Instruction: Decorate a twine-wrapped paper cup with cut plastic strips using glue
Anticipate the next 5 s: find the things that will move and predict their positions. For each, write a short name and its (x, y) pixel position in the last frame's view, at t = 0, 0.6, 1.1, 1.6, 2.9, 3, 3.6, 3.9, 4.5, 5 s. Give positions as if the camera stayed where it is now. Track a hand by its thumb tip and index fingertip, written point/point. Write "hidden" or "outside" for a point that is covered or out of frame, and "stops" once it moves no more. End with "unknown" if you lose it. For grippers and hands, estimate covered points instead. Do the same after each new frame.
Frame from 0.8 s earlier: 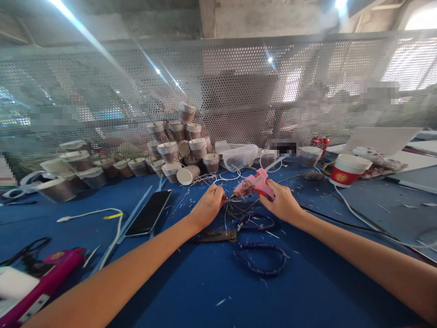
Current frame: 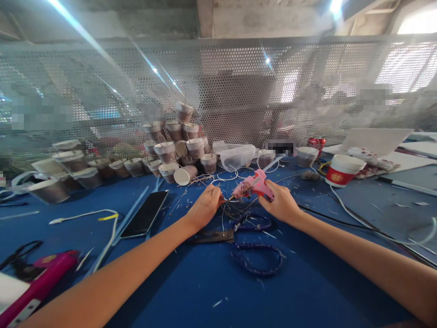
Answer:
long thin stem strip: (223, 200) (222, 201) (223, 199) (224, 200) (213, 177) (213, 177) (213, 177) (210, 174) stops
left hand: (222, 198)/(221, 202) (222, 198)/(221, 201) (223, 198)/(221, 201) (223, 198)/(222, 201) (228, 190)/(229, 185) (227, 189)/(229, 183) (226, 190)/(229, 178) stops
right hand: (261, 195)/(262, 193) (263, 195)/(263, 193) (255, 189)/(265, 182) (241, 212)/(251, 203) (248, 199)/(246, 205) (248, 200)/(246, 206) (246, 201)/(251, 207) (247, 200)/(249, 207) (244, 203)/(247, 209) (243, 202)/(249, 209)

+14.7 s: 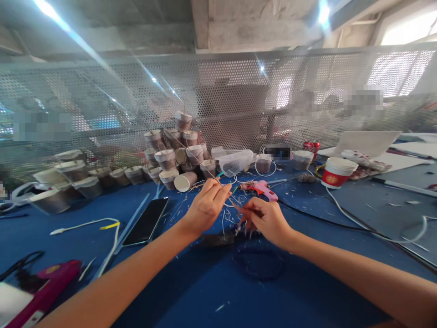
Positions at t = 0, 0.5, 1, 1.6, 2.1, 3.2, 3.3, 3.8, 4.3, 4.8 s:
long thin stem strip: (212, 179) (211, 180) (212, 180) (211, 180) (211, 181) (215, 185) (215, 185) (215, 184) (215, 185) (223, 200)
left hand: (228, 195)/(233, 186) (226, 195)/(232, 184) (229, 195)/(233, 185) (231, 195)/(233, 185) (231, 195)/(233, 186) (233, 202)/(237, 190) (233, 202)/(237, 189) (235, 203)/(237, 184) (226, 195)/(232, 185) (231, 201)/(232, 201)

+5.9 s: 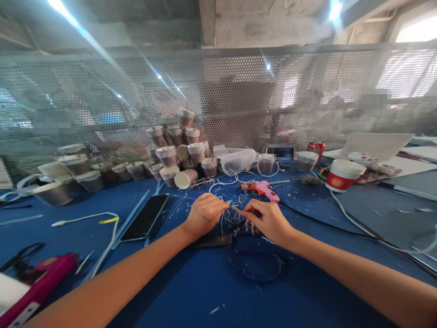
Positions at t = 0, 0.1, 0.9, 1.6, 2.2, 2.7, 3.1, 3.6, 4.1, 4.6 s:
large blue-handled scissors: (238, 241) (238, 241) (238, 241) (236, 242) (239, 240) (241, 222) (247, 201) (248, 197) (252, 201) (248, 209)
long thin stem strip: (228, 206) (229, 206) (224, 201) (214, 193) (216, 194) (214, 195) (212, 191) (211, 190) (201, 198) (199, 198)
left hand: (226, 207)/(230, 206) (225, 207)/(230, 207) (223, 202)/(225, 199) (213, 193)/(215, 189) (214, 192)/(216, 191) (213, 195)/(217, 190) (211, 191)/(214, 188) (214, 192)/(218, 188) (215, 189)/(220, 183) (215, 190)/(218, 178)
right hand: (241, 213)/(246, 219) (241, 213)/(245, 219) (254, 197)/(252, 190) (260, 264)/(247, 238) (264, 256)/(253, 241) (264, 230)/(254, 222) (248, 212)/(249, 210) (268, 196)/(246, 214) (263, 185)/(248, 220) (257, 190)/(245, 230)

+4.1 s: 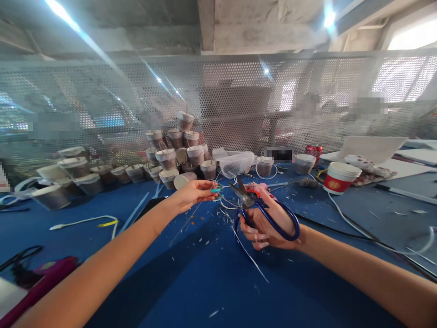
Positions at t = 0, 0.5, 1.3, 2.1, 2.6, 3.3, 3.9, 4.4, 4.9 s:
large blue-handled scissors: (251, 204) (247, 212) (249, 211) (248, 211) (249, 210) (248, 212) (247, 213) (245, 217) (245, 218)
long thin stem strip: (201, 200) (199, 201) (205, 197) (212, 193) (216, 193) (226, 197) (225, 197) (221, 196) (221, 197)
left hand: (215, 192)/(219, 186) (215, 193)/(218, 181) (217, 196)/(219, 181) (223, 198)/(222, 177) (223, 192)/(224, 181) (233, 196)/(229, 202) (227, 194)/(226, 206) (222, 191)/(221, 202) (220, 191)/(220, 202)
right hand: (262, 188)/(247, 222) (256, 193)/(244, 233) (259, 191)/(246, 232) (262, 193)/(247, 233) (263, 191)/(249, 230) (262, 194)/(246, 234) (261, 194)/(245, 235) (261, 195)/(243, 237) (260, 200)/(241, 236)

